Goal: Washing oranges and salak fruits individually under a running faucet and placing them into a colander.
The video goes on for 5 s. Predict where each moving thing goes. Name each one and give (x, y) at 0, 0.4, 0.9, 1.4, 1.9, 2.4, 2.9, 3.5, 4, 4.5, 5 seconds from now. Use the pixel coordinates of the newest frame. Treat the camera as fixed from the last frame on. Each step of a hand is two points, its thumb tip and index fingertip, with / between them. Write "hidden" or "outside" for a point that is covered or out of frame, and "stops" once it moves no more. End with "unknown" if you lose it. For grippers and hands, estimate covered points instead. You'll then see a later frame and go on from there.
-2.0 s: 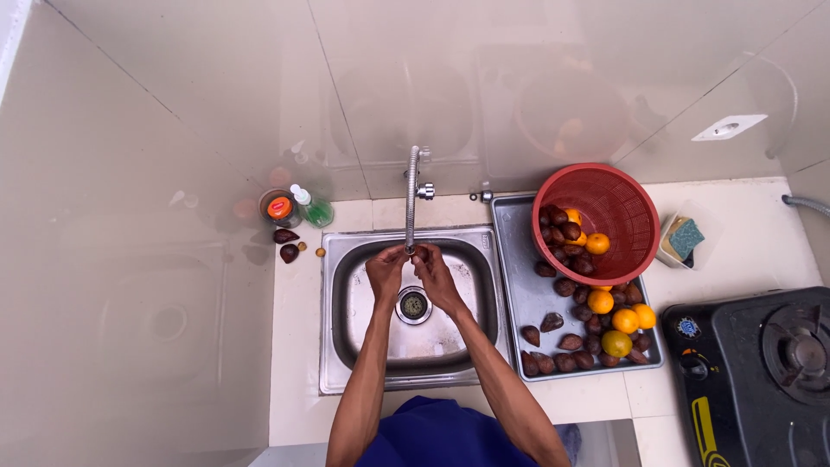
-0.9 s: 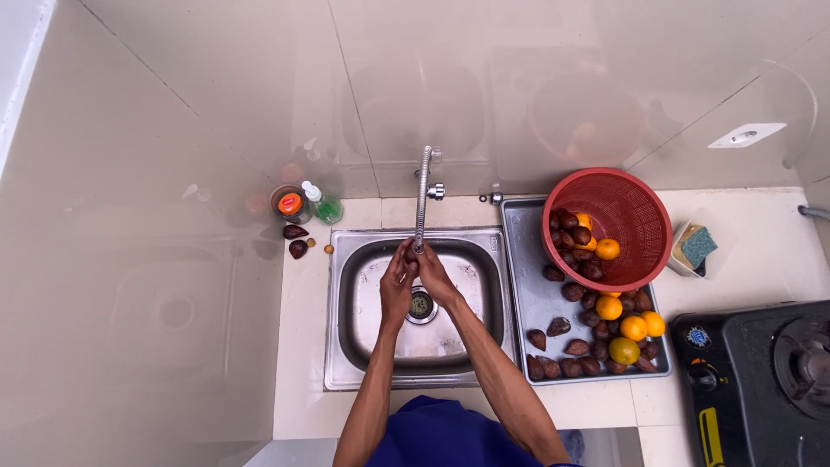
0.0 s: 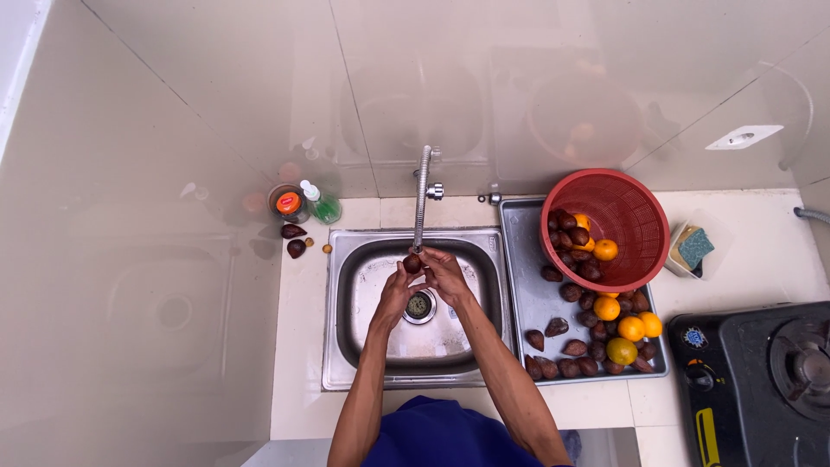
dark brown salak fruit: (412, 263) (411, 259) (415, 272) (412, 270) (426, 265) (587, 234) (584, 241) stops
dark brown salak fruit: (534, 339) (534, 339) (534, 339) (534, 339) (534, 339) (534, 339) (534, 339) (514, 307) (428, 253) (419, 259) (424, 266)
left hand: (400, 261)/(422, 259) (415, 265)/(408, 250) (402, 252)/(421, 266) (404, 249)/(420, 268) (395, 275)/(411, 290) (394, 348)/(398, 361) (393, 351)/(400, 363) (393, 348)/(400, 359) (378, 352)/(386, 360) (381, 353)/(386, 358) (385, 362)/(387, 362)
right hand: (418, 250)/(412, 247) (418, 248)/(419, 243) (409, 255)/(408, 240) (420, 247)/(413, 243) (427, 257)/(418, 252) (574, 252)/(585, 230) (595, 292)/(593, 287) (509, 304)/(512, 291) (426, 248)/(424, 235) (420, 245)/(410, 242) (426, 251)/(425, 257)

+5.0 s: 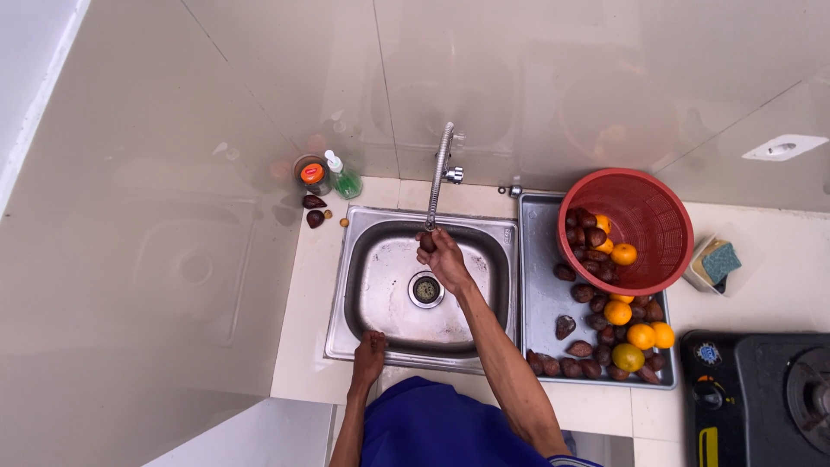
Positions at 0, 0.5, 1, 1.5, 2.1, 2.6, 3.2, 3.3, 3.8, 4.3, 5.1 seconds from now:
left hand: (381, 336)/(384, 337) (377, 335)/(381, 339) (392, 306)/(395, 304) (407, 264)/(407, 254) (401, 265)/(401, 255) (419, 243)/(419, 237) (426, 248)/(416, 224) (414, 248)/(415, 236) (402, 253)/(409, 250) (408, 255)/(415, 254) (412, 258)/(417, 257)
right hand: (432, 229)/(430, 235) (425, 230)/(413, 224) (435, 227)/(424, 226) (426, 233)/(415, 224) (429, 218)/(420, 222) (417, 227)/(415, 221) (427, 220)/(427, 216) (438, 216)/(433, 215) (433, 218)/(419, 228) (433, 218)/(422, 228) (432, 214)/(433, 234)

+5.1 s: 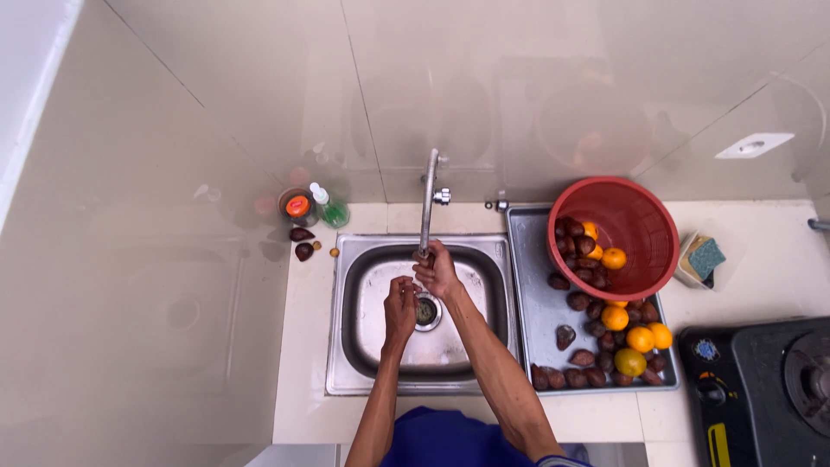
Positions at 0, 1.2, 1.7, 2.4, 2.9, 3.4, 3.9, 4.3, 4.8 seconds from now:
left hand: (407, 283)/(412, 281) (409, 282)/(415, 279) (408, 282)/(414, 281) (419, 274)/(409, 253) (407, 243)/(424, 249) (414, 243)/(421, 241) (418, 254)/(430, 242) (424, 250)/(429, 250) (415, 246)/(431, 245)
right hand: (424, 237)/(426, 257) (420, 242)/(415, 246) (410, 247)/(410, 252) (419, 249)/(409, 251) (422, 251)/(419, 248) (430, 263)/(434, 256) (453, 265)/(441, 269) (449, 264)/(436, 268) (429, 266)/(437, 242)

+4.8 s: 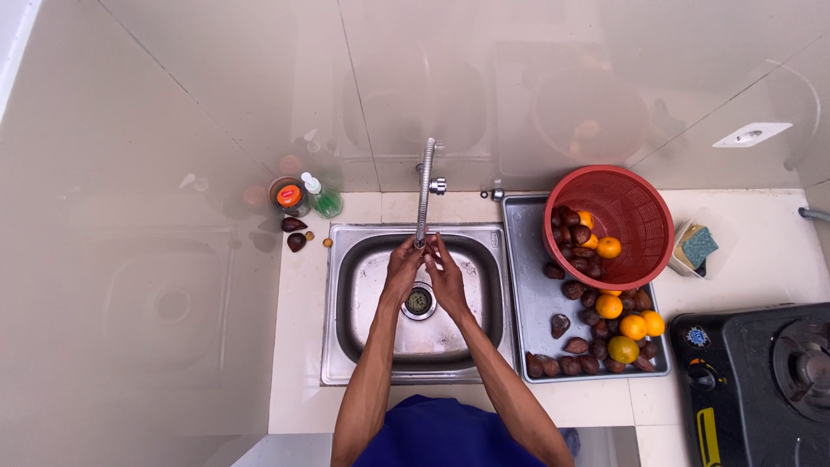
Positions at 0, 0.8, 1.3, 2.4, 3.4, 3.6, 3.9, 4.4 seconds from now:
left hand: (413, 237)/(429, 236) (417, 256)/(416, 256) (392, 253)/(396, 246) (391, 253)/(408, 246) (395, 251)/(410, 252) stops
right hand: (428, 257)/(436, 233) (426, 241)/(423, 230) (420, 242)/(406, 239) (422, 228)/(413, 234) (418, 237)/(410, 234) (418, 238)/(412, 236) (423, 231)/(419, 245) (415, 239)/(403, 237)

